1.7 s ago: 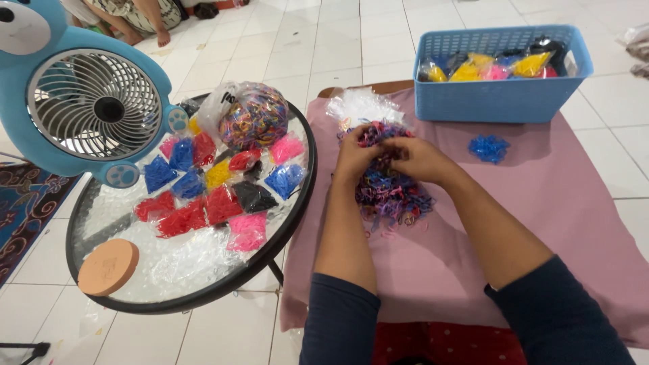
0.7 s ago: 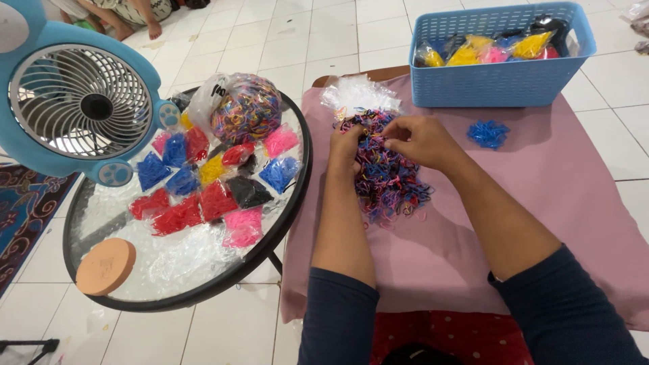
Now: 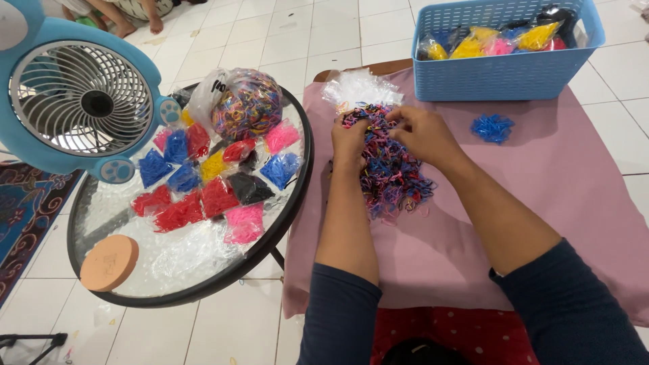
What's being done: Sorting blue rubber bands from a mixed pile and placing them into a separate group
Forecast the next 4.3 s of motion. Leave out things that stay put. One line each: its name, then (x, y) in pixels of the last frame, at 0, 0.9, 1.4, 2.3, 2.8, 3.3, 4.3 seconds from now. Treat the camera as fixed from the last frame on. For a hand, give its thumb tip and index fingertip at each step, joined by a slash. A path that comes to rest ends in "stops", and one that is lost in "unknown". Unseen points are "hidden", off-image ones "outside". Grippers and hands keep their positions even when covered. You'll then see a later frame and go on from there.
left hand: (375, 121)/(366, 113) (371, 123)/(362, 114) (370, 122)/(362, 113) (372, 122)/(363, 115) (375, 121)/(365, 114) (375, 122)/(365, 115) (417, 162)/(397, 123)
right hand: (389, 135)/(386, 123) (381, 135)/(380, 129) (479, 121)/(479, 116) (379, 167)/(380, 157) (392, 140)/(388, 137) (399, 143)/(395, 140) (434, 128)/(432, 128)

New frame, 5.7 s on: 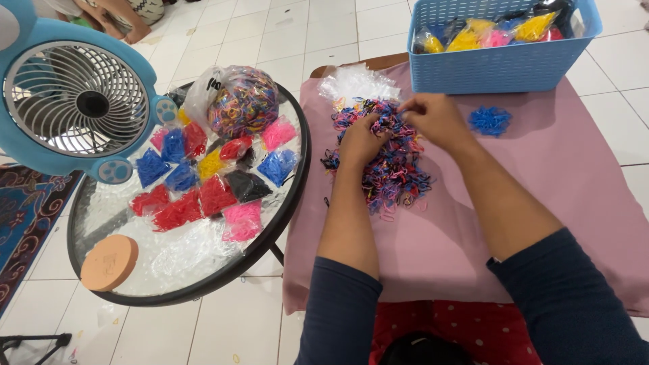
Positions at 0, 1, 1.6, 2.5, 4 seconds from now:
left hand: (385, 131)/(383, 122) (380, 128)/(373, 116) (383, 125)/(375, 113) (380, 126)/(372, 119) (373, 116)/(366, 114)
right hand: (403, 120)/(398, 113) (416, 139)/(414, 135) (399, 124)/(394, 115) (405, 121)/(404, 111) (388, 137)/(384, 129)

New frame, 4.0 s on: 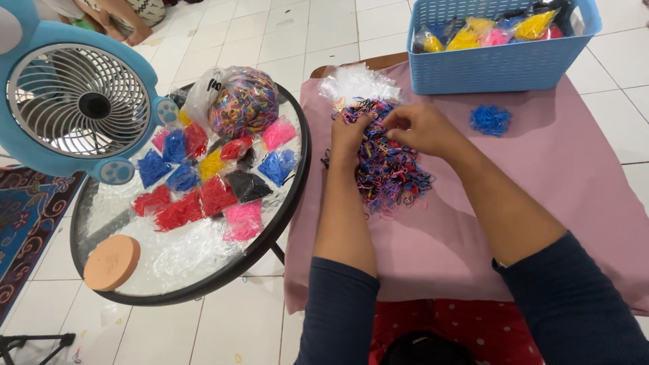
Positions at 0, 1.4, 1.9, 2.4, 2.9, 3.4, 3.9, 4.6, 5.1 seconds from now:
left hand: (374, 116)/(366, 115) (368, 114)/(361, 117) (386, 120)/(378, 109) (363, 107)/(367, 118) (378, 126)/(376, 124) (374, 128)/(372, 120) (369, 116)/(368, 107) (376, 113)/(373, 109) (376, 116)/(374, 111)
right hand: (388, 137)/(384, 129) (394, 136)/(391, 129) (462, 111)/(452, 101) (373, 124)/(367, 110) (395, 129)/(384, 124) (403, 132)/(397, 131) (375, 133)/(375, 120) (380, 123)/(379, 116) (408, 106)/(409, 101)

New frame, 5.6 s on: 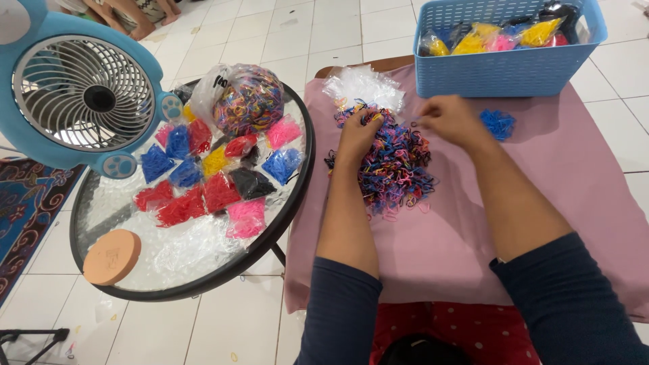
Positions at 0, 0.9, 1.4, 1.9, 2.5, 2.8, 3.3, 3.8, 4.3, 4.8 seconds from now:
left hand: (385, 123)/(383, 117) (385, 122)/(383, 117) (380, 117)/(377, 113) (377, 116)/(375, 115) (376, 118)/(374, 117) (378, 118)/(376, 116) (387, 125)/(387, 118) (401, 124)/(399, 116) (390, 122)/(390, 122) (387, 121)/(385, 114)
right hand: (418, 125)/(416, 117) (404, 125)/(404, 121) (396, 129)/(393, 123) (454, 112)/(454, 109) (470, 114)/(470, 115) (409, 132)/(404, 127) (398, 126)/(394, 119) (395, 123)/(394, 117) (402, 126)/(399, 122) (402, 127)/(398, 120)

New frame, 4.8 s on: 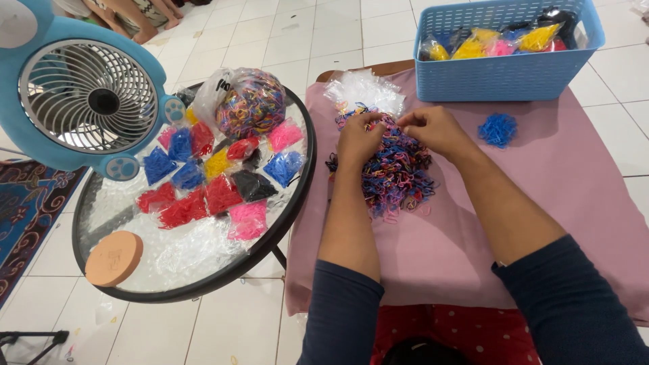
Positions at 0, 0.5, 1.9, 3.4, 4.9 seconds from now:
left hand: (386, 125)/(384, 119) (402, 157)/(395, 132) (386, 148)/(386, 124) (392, 142)/(390, 126) (395, 142)/(390, 127)
right hand: (401, 131)/(397, 124) (413, 144)/(407, 138) (489, 125)/(480, 128) (428, 122)/(426, 116) (410, 124)/(411, 116)

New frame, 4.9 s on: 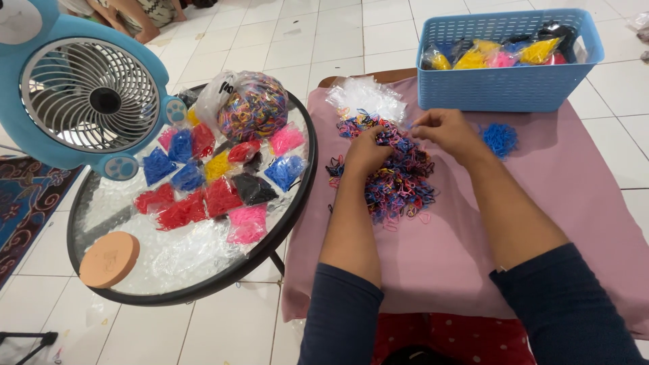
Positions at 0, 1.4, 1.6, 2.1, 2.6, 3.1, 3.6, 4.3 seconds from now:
left hand: (394, 149)/(390, 134) (385, 139)/(379, 127) (386, 138)/(380, 124) (393, 130)/(385, 130) (386, 125)/(380, 129) (381, 123)/(377, 128) (380, 122)/(377, 127) (411, 148)/(396, 125)
right hand: (409, 132)/(411, 124) (401, 148)/(396, 144) (401, 134)/(400, 128) (394, 142)/(391, 132) (382, 151)/(384, 146) (382, 141)/(383, 138) (387, 137)/(388, 135) (470, 132)/(465, 130)

